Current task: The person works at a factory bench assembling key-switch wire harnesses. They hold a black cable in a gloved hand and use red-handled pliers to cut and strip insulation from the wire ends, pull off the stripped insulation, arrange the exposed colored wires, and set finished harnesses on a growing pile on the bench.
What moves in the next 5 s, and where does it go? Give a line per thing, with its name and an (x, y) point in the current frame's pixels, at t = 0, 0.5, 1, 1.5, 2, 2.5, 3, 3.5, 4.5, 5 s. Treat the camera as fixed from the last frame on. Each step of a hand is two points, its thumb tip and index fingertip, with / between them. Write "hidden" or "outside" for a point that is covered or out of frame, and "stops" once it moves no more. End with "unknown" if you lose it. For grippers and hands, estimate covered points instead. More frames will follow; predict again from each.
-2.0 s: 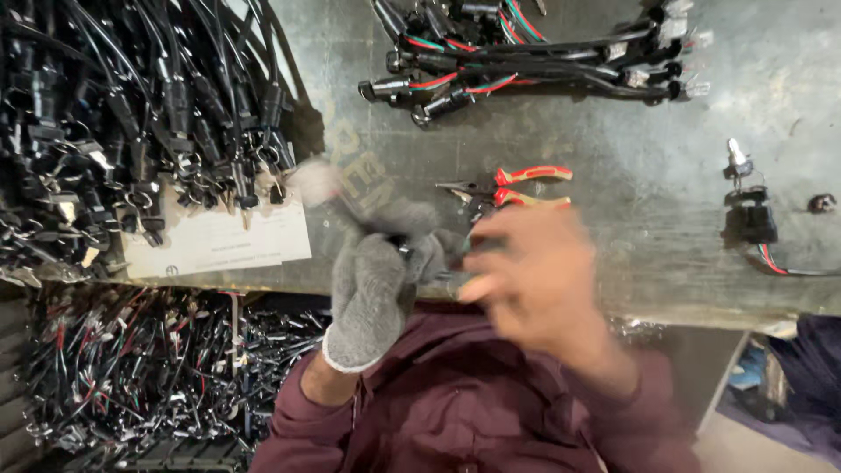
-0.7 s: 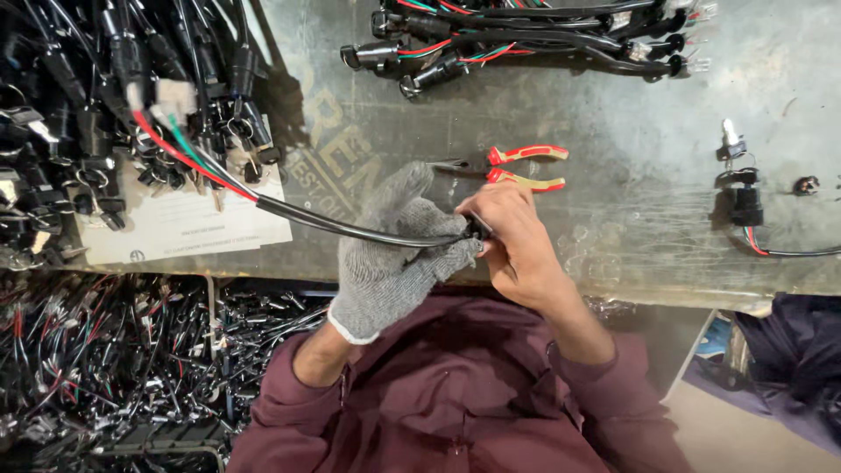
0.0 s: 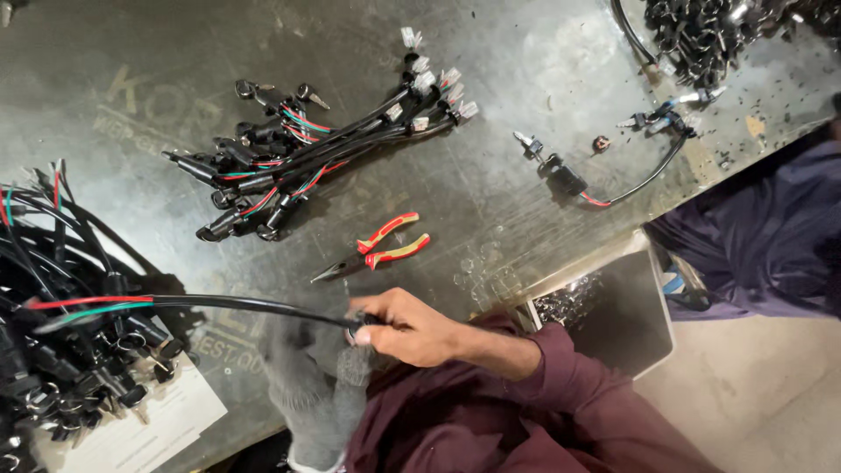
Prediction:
red-handled pliers: (373, 252) (373, 252) (373, 252) (373, 252) (373, 252) (390, 236) (365, 316) (374, 310) (387, 332) (373, 309)
black key-switch harness: (243, 304) (274, 396) (306, 254) (409, 264) (342, 237) (317, 246) (368, 261) (328, 249) (345, 259) (357, 250)
left hand: (349, 338)/(335, 311) (374, 384)/(370, 362) (347, 336)/(326, 293) (359, 350)/(338, 306) (337, 345)/(329, 315) (318, 332)/(322, 309) (343, 361)/(326, 322) (362, 358)/(304, 313) (357, 361)/(311, 317) (349, 349)/(308, 317)
right hand: (362, 342)/(365, 345) (377, 385)/(378, 392) (363, 340)/(358, 302) (388, 318)/(357, 308) (339, 317)/(308, 298) (392, 257)/(396, 227) (347, 319)/(348, 297) (370, 323)/(362, 296) (380, 336)/(382, 317) (375, 311)/(370, 292)

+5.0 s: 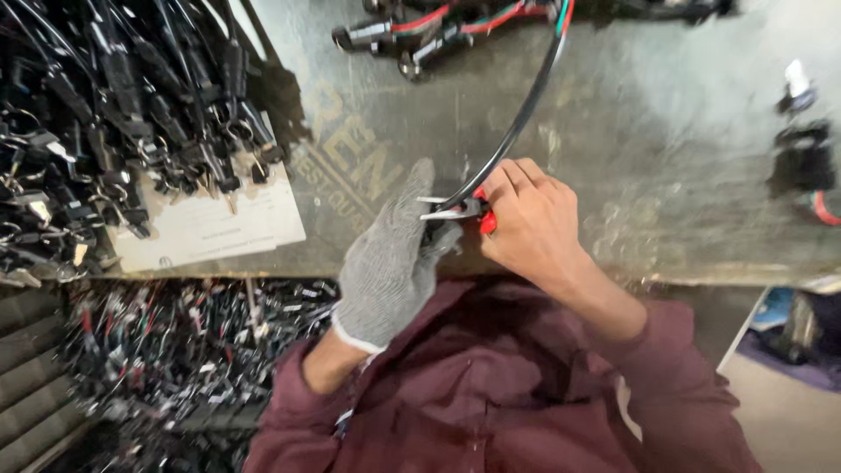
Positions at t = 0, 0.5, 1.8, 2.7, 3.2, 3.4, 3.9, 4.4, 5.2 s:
red-handled pliers: (480, 209) (540, 129) stops
black key-switch harness: hidden outside (415, 254) (425, 174) (393, 216) (376, 238) (369, 198) (330, 240) (376, 87)
left hand: (448, 243)/(422, 189) (391, 190)/(343, 114) (376, 261)/(407, 254) (414, 206)/(444, 183) (448, 226)/(440, 196) (464, 241)/(438, 187) (467, 227)/(458, 189) (469, 262)/(475, 225) (451, 218)/(444, 162)
right hand: (480, 211)/(488, 189) outside (430, 277)/(457, 274) (454, 206)/(427, 162) (493, 236)/(493, 192) (498, 232)/(485, 201) (473, 223)/(466, 208) (465, 237)/(476, 241) (470, 258)/(491, 175)

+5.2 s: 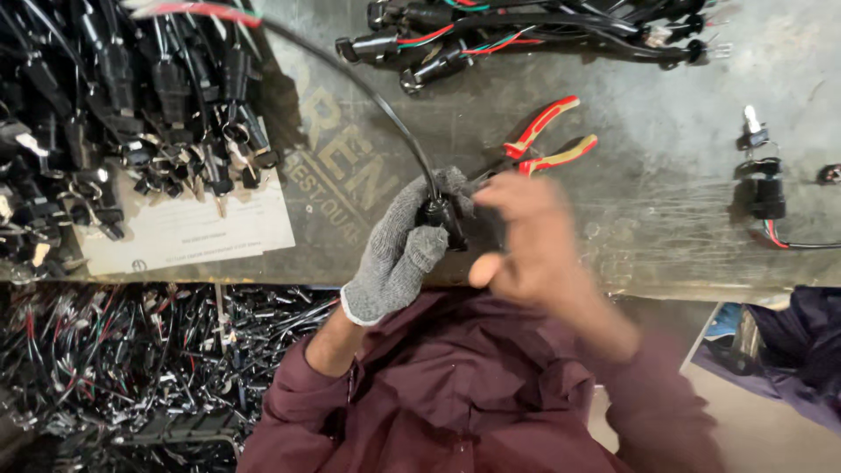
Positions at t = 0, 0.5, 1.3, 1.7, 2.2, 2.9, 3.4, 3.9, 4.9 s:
red-handled pliers: (532, 151) (565, 179) (490, 250) (487, 252) (492, 263) (486, 256) (480, 249) (507, 162) (507, 162)
black key-switch harness: (378, 102) (448, 128) (524, 154) (491, 159) (552, 181) (558, 172) (545, 161) hidden hidden
left hand: (445, 233)/(440, 178) (444, 249)/(460, 214) (447, 288)/(452, 223) (466, 297)/(432, 211) (453, 281)/(435, 224) (461, 282)/(445, 210) (458, 285)/(447, 215) unknown
right hand: (463, 273)/(486, 194) (535, 198)/(536, 172) (458, 241)/(485, 225) (462, 257)/(480, 225) (490, 267)/(500, 244) (465, 264)/(486, 240) (471, 262)/(473, 229) (501, 91)/(517, 33) (526, 201)/(520, 172)

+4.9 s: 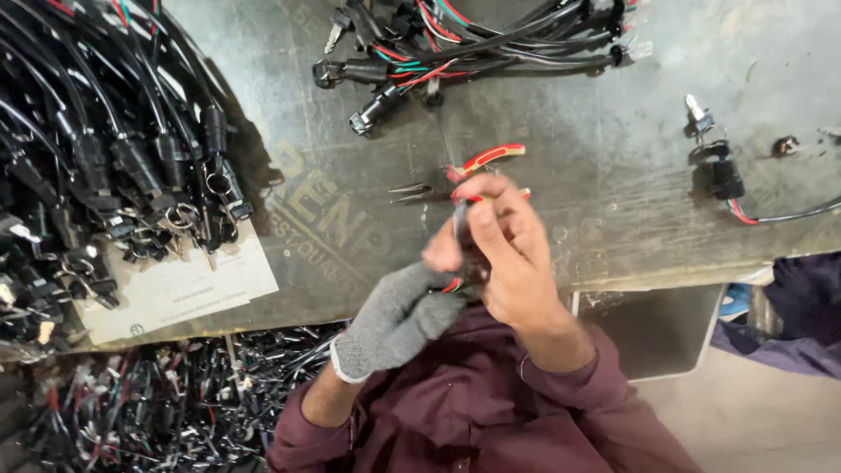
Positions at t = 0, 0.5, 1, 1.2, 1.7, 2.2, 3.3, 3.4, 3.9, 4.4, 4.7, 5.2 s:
red-handled pliers: (463, 180) (463, 180) (463, 180) (463, 180) (463, 180) (463, 180) (463, 180) (463, 180) (463, 180) (530, 213) (453, 258) (454, 251)
black key-switch harness: (463, 243) (384, 302) (496, 327) (536, 313) (282, 279) (293, 286) (314, 317) (292, 320) (340, 165) (473, 168) (477, 186) (460, 177)
left hand: (434, 293)/(445, 277) (319, 289)/(336, 257) (494, 372)/(502, 366) (500, 349)/(505, 322) (404, 259)/(404, 239) (428, 282)/(400, 252) (434, 334)/(446, 302) (440, 332)/(446, 305) (384, 240)/(388, 203) (421, 293)/(430, 252) (411, 307)/(398, 261) (424, 307)/(397, 240)
right hand: (477, 220)/(469, 193) (408, 312)/(409, 290) (584, 366)/(518, 376) (750, 285)/(636, 332) (429, 268)/(420, 232) (451, 269)/(431, 244) (459, 321)/(411, 297) (457, 321)/(412, 290) (419, 290)/(430, 209) (469, 257)/(465, 230) (458, 248)/(445, 226) (447, 261)/(453, 231)

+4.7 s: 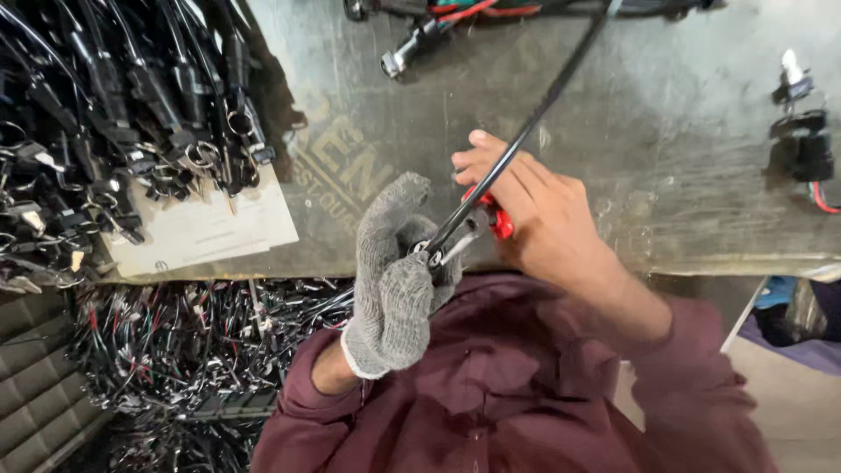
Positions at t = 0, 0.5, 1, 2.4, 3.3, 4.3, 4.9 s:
red-handled pliers: (484, 221) (485, 213) (495, 235) (523, 146) stops
black key-switch harness: (519, 142) (502, 129) (510, 126) hidden hidden hidden hidden
black key-switch harness: hidden hidden hidden hidden outside (449, 277) (529, 309)
left hand: (433, 269)/(423, 219) (448, 270)/(425, 195) (441, 253)/(424, 205) (368, 169)/(311, 101) (419, 148)/(423, 67) (502, 252)/(517, 239) (558, 354)/(549, 320)
right hand: (489, 210)/(478, 184) (475, 224)/(485, 191) (483, 242)/(501, 218) unknown

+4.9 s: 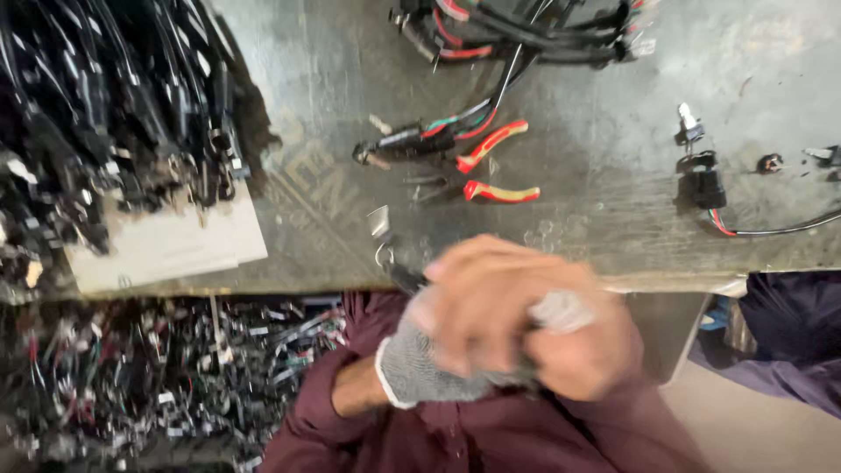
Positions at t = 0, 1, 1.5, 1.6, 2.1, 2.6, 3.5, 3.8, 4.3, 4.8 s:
red-handled pliers: (476, 175) (476, 175) (476, 175) (476, 175) (476, 175) (476, 175) (474, 174) (543, 181) (445, 229) (445, 240)
black key-switch harness: (473, 309) (339, 242) (324, 198) (339, 161) (368, 136) (315, 301) (427, 126) (444, 131) (485, 181) (448, 155)
left hand: (503, 356)/(496, 325) (404, 235)/(397, 212) (432, 250)/(391, 178) (430, 248)/(393, 183) (427, 253)/(410, 196) (418, 311)/(425, 284) (404, 231)/(409, 206) (398, 263)/(403, 229) (392, 263)/(391, 224) (432, 274)/(395, 211)
right hand: (623, 310)/(512, 299) (452, 245)/(454, 203) (469, 253)/(436, 213) (461, 249)/(441, 210) (444, 243)/(436, 245) (451, 309)/(422, 300) (462, 203)/(485, 160) (481, 223)/(479, 214) (424, 220)/(453, 212) (441, 258)/(448, 225)

